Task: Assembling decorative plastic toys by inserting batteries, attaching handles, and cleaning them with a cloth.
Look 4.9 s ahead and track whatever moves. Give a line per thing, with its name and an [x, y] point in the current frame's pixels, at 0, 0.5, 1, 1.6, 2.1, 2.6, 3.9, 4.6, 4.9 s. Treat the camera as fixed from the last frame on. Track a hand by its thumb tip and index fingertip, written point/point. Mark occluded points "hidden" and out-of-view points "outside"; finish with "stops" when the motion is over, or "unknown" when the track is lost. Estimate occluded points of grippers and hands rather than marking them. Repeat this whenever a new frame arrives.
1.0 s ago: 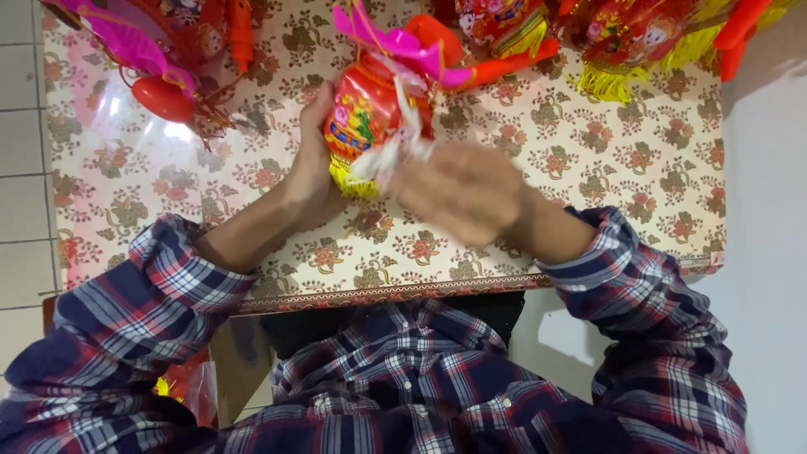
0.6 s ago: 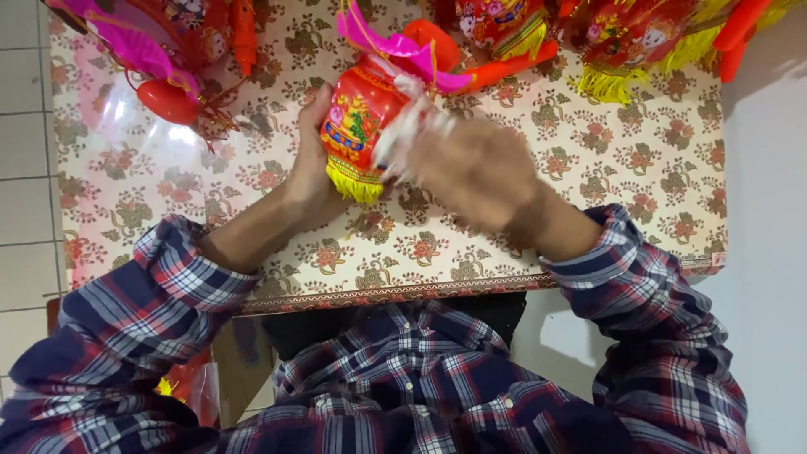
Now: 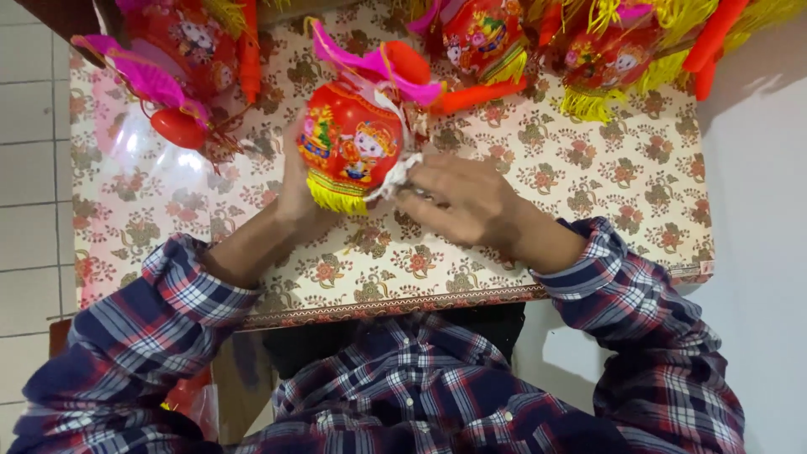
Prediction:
red toy lantern with pink top, yellow fringe and orange handle: [356, 132] [281, 97] [284, 103] [322, 77] outside outside outside outside outside
crumpled white cloth: [397, 170] [369, 174] [381, 198] stops
left hand: [292, 93]/[372, 112] [206, 66]/[278, 41] [187, 72]/[282, 46] [291, 85]/[277, 62] outside outside outside [249, 33]/[213, 3] [199, 76]/outside
right hand: [397, 198]/[393, 196] [370, 223]/[361, 194] [397, 103]/[397, 68] [402, 75]/[429, 57] [545, 10]/outside outside outside [292, 29]/[296, 5] [238, 94]/outside

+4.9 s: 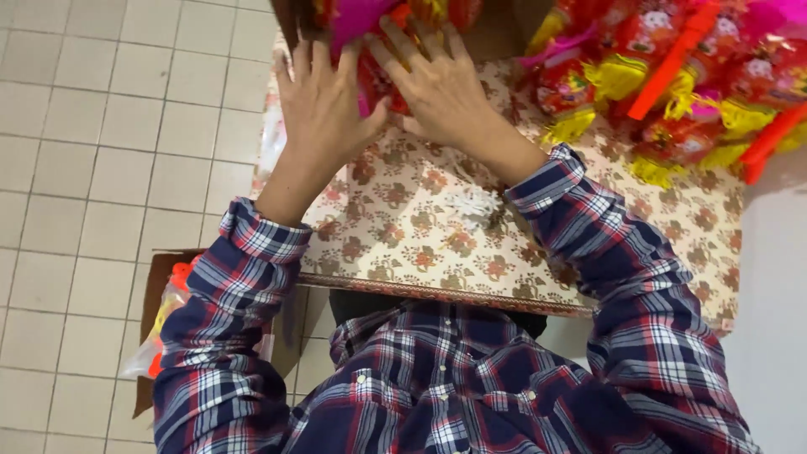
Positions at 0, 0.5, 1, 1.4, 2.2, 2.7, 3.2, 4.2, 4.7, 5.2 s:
red toy lantern with pink top, red bead and orange handle: [385, 78] [382, 77] [528, 50] [565, 91] [504, 114] [510, 101] [504, 108] [501, 95] stops
left hand: [385, 99]/[356, 35] [362, 63]/[332, 9] [432, 141]/[423, 77] [450, 148]/[438, 106] [430, 190]/[430, 186] [452, 198]/[453, 189] [485, 227]/[480, 200] [497, 214]/[490, 196] [484, 169]/[497, 190] [488, 170]/[501, 187]
right hand: [397, 112]/[371, 38] [379, 120]/[368, 34] [479, 83]/[531, 23] [547, 112]/[588, 51] [487, 136]/[511, 86] [566, 185]/[560, 179] [494, 197]/[521, 204] [494, 190]/[517, 199] [512, 171]/[506, 161] [517, 167]/[503, 149]

